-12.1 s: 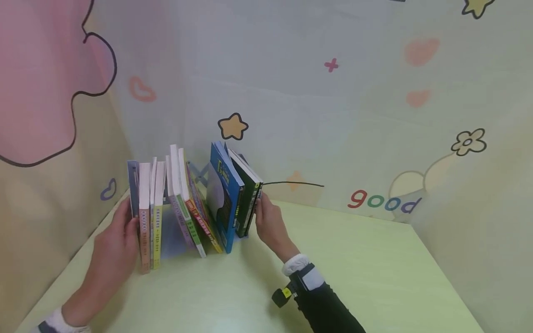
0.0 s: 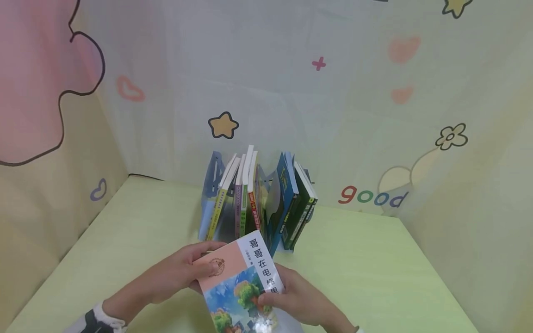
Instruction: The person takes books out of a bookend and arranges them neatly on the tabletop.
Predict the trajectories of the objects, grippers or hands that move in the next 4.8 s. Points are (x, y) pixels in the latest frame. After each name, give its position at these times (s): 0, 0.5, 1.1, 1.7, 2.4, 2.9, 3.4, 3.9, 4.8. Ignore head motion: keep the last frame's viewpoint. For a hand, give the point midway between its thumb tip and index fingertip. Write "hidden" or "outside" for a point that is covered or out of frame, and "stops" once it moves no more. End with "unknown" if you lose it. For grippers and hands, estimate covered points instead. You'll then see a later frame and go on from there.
peach and white illustrated book: (245, 291) (261, 291) (308, 286) (337, 282) (347, 297) (335, 302) (324, 304) (320, 307) (321, 309)
left hand: (233, 250) (230, 249) (214, 232) (204, 195) (216, 171) stops
right hand: (258, 273) (274, 269) (320, 262) (354, 260) (360, 279) (346, 289) (335, 293) (330, 299) (335, 314)

